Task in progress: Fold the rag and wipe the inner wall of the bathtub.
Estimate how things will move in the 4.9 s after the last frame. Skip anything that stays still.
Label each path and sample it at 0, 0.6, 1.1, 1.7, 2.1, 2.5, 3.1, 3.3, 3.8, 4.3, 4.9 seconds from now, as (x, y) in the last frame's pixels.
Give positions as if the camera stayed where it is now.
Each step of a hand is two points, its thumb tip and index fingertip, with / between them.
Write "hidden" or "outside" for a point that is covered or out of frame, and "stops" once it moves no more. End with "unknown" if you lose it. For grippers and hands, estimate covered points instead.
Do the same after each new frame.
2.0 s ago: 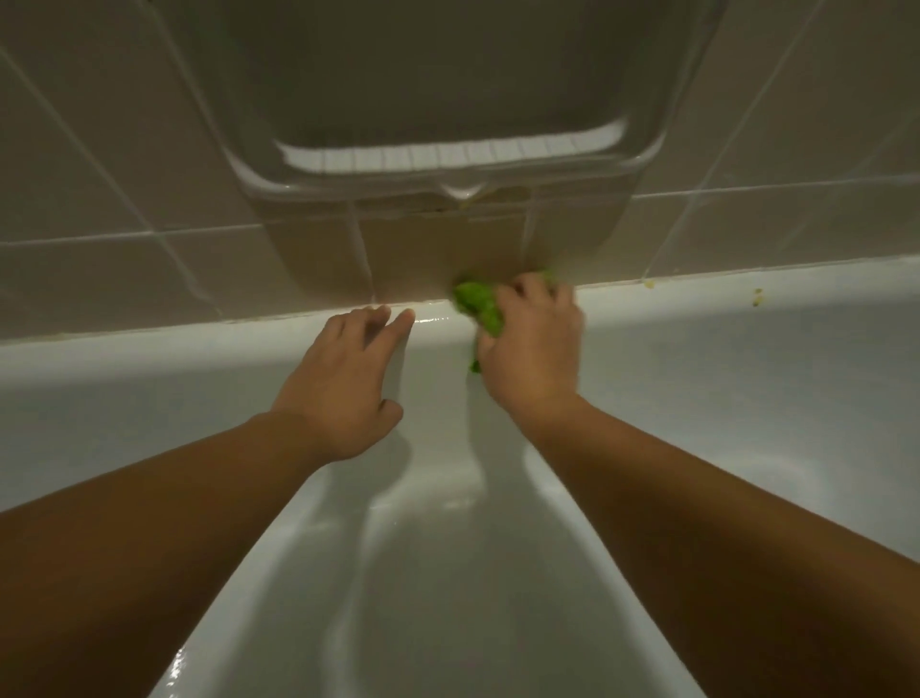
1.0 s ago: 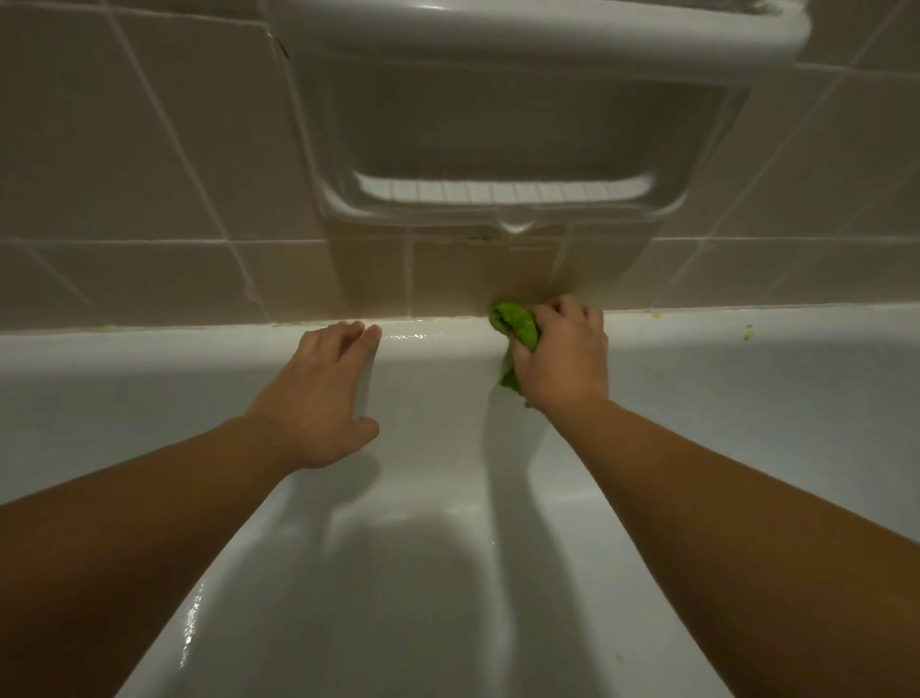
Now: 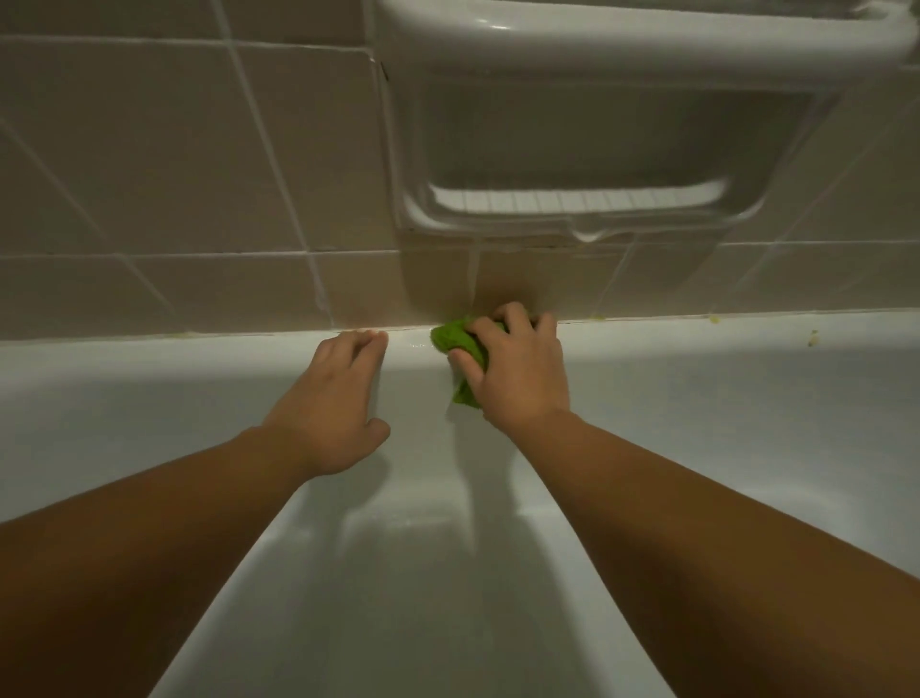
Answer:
green rag: (463, 347) (557, 371) (647, 182) (623, 199) (634, 205) (516, 214) (454, 200) (522, 207) (542, 181) (645, 177) (459, 187)
left hand: (379, 420)/(380, 333) (391, 413)/(380, 319) (540, 178)/outside (519, 232)/(513, 17) (516, 231)/(509, 2) (457, 270)/(496, 1) (452, 72)/outside (444, 62)/outside (441, 74)/(476, 12) (450, 74)/(484, 5) (455, 73)/(490, 6)
right hand: (459, 348)/(476, 336) (553, 363)/(555, 343) (644, 203)/(665, 194) (629, 184)/(634, 186) (649, 190)/(650, 194) (510, 204)/(503, 187) (443, 209)/(452, 192) (520, 199)/(525, 186) (535, 193)/(543, 191) (606, 220)/(630, 184) (457, 199)/(458, 187)

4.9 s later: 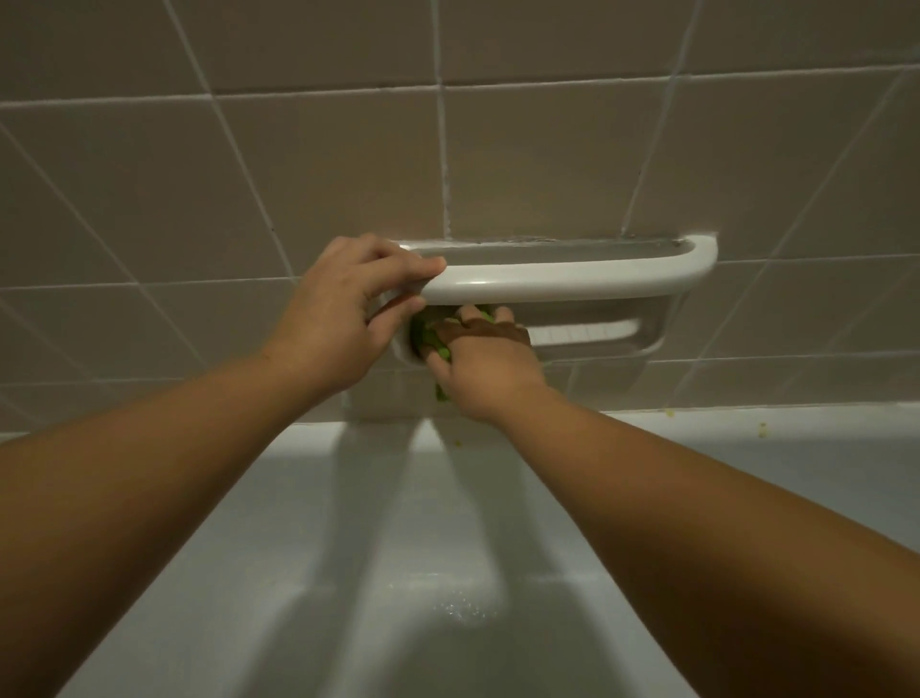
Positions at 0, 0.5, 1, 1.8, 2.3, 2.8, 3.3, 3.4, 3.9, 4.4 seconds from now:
green rag: (437, 335) (592, 359) (648, 246) (520, 266) (473, 273) (462, 287) (444, 292) (451, 292) (603, 271) (578, 269)
left hand: (415, 300)/(435, 263) (414, 301)/(434, 266) (411, 304)/(435, 267) (426, 318)/(433, 260) (434, 267)/(436, 244) (439, 322)/(450, 225) (428, 299)/(412, 216) (435, 300)/(417, 220) (616, 303)/(588, 236) (514, 303)/(509, 253)
right hand: (433, 347)/(439, 332) (596, 362)/(609, 364) (646, 246)/(657, 221) (526, 272)/(510, 236) (478, 319)/(482, 230) (551, 344)/(569, 273) (564, 353)/(566, 278) (566, 353)/(570, 278) (628, 285)/(609, 216) (583, 320)/(574, 243)

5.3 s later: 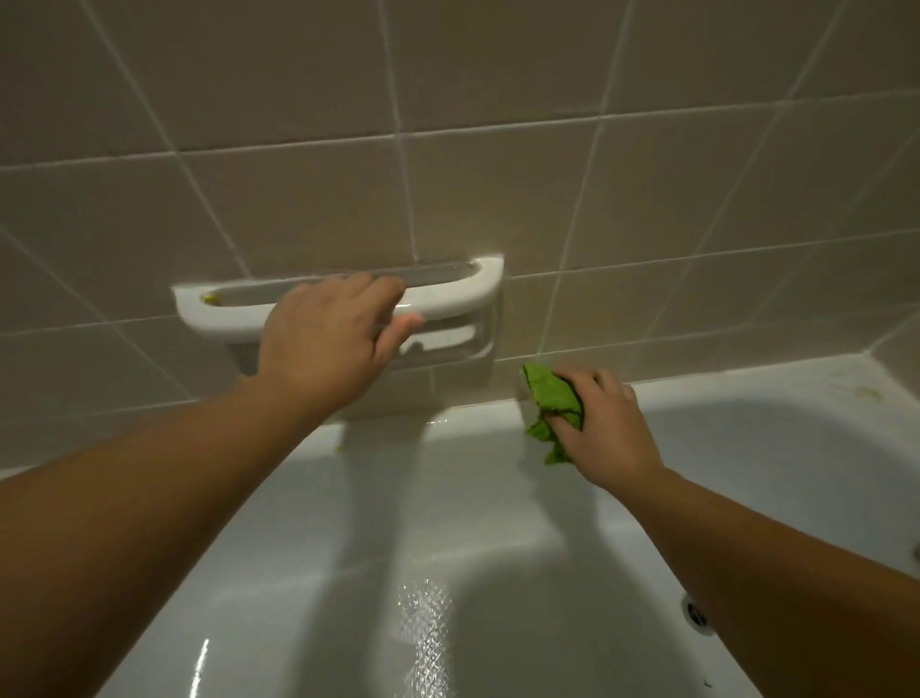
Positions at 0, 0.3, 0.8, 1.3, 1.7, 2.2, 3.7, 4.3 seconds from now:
green rag: (553, 404) (526, 413) (486, 427) (445, 437) (320, 462) (344, 457) (543, 412) (645, 399)
left hand: (415, 308)/(384, 309) (461, 295)/(411, 306) (433, 336)/(412, 278) (326, 435)/(323, 370) (283, 490)/(280, 439) (285, 492)/(281, 434) (484, 461)/(476, 405) (532, 457)/(519, 401)
right hand: (551, 412)/(553, 372) (527, 422)/(525, 387) (501, 443)/(485, 406) (460, 450)/(442, 415) (343, 476)/(311, 455) (358, 462)/(334, 450) (548, 433)/(549, 401) (655, 408)/(656, 381)

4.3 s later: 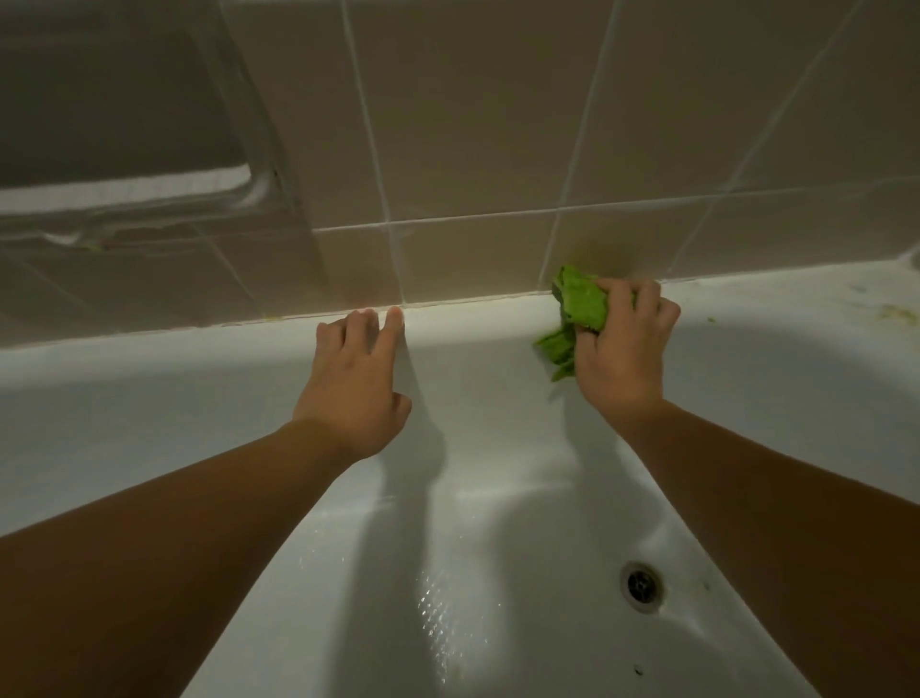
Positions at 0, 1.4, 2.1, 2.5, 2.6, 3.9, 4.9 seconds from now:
green rag: (576, 314) (700, 300) (775, 288) (815, 299) (843, 295) (852, 277) (889, 315)
left hand: (405, 389)/(389, 309) (595, 362)/(639, 293) (646, 377)/(689, 294) (682, 377)/(720, 293) (687, 377)/(725, 294) (721, 381)/(761, 293) (757, 375)/(797, 290)
right hand: (588, 326)/(593, 289) (702, 323)/(723, 288) (766, 296)/(799, 292) (827, 308)/(842, 297) (856, 306)/(867, 295) (866, 275)/(884, 280) (905, 320)/(915, 321)

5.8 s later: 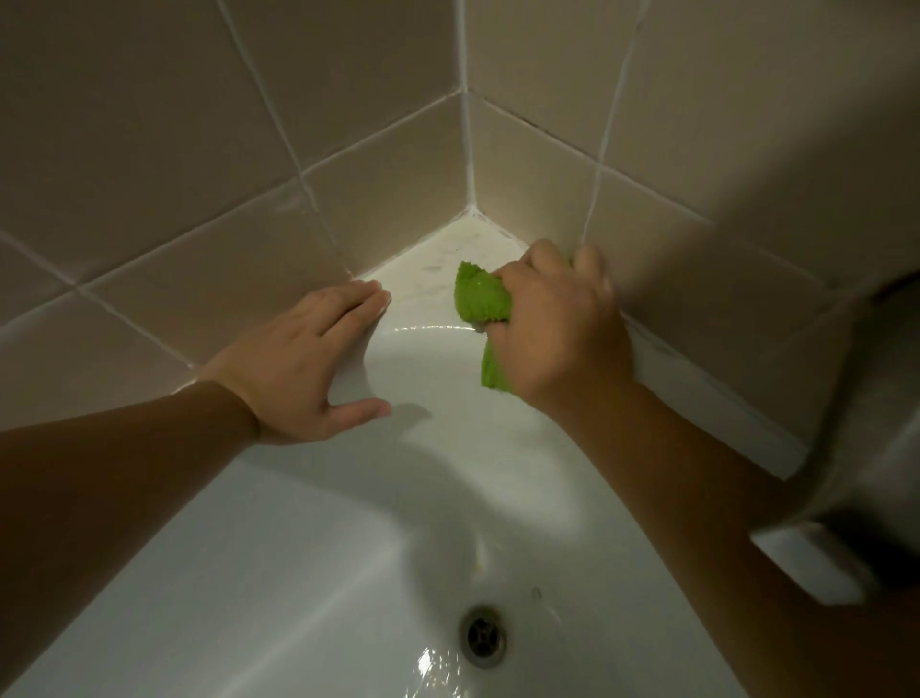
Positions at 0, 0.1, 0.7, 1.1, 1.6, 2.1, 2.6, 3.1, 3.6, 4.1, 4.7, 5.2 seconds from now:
green rag: (487, 308) (522, 340) (529, 352) (573, 374) (614, 399) (623, 409) (697, 474) (828, 574) outside outside outside outside
left hand: (388, 403)/(378, 292) (388, 401)/(376, 292) (463, 354)/(446, 266) (471, 345)/(453, 279) (549, 376)/(546, 307) (590, 409)/(586, 328) (630, 428)/(630, 346) (694, 477)/(696, 387) (818, 584)/(819, 474) outside outside outside
right hand: (492, 314)/(509, 304) (531, 346)/(542, 333) (558, 357)/(527, 302) (593, 409)/(574, 337) (632, 441)/(623, 361) (649, 454)/(633, 377) (724, 519)/(716, 430) (855, 651)/(833, 535) outside outside outside outside

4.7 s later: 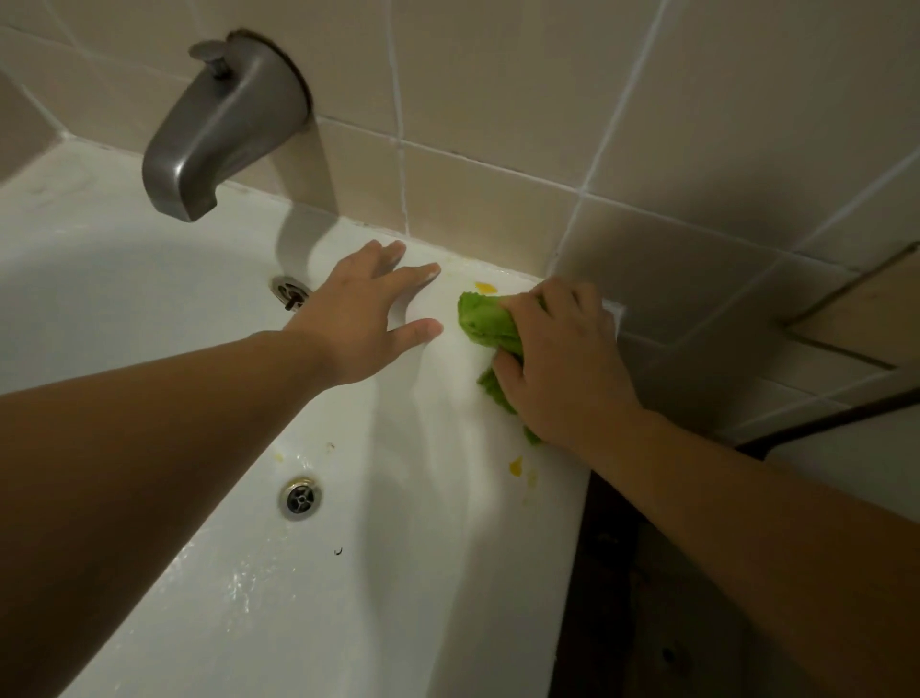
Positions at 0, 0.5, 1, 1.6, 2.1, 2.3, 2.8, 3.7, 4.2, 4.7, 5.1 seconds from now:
green rag: (494, 337) (500, 312) (500, 327) (511, 308) (495, 336) (509, 313) (486, 336) (522, 411) (518, 408) (541, 341) (526, 369)
left hand: (437, 322)/(432, 258) (435, 336)/(403, 248) (435, 336)/(403, 246) (448, 353)/(426, 254) (451, 357)/(422, 256) (452, 358)/(423, 257) (450, 357)/(432, 265) (467, 362)/(454, 299) (456, 357)/(455, 298) (460, 354)/(460, 294) (467, 352)/(464, 291)
right hand: (505, 344)/(509, 321) (502, 316)/(506, 296) (503, 332)/(512, 310) (516, 311)/(529, 293) (495, 329)/(498, 308) (512, 311)/(520, 295) (484, 348)/(488, 316) (507, 397)/(526, 381) (520, 406)/(534, 385) (546, 331)/(557, 321) (528, 360)/(540, 345)

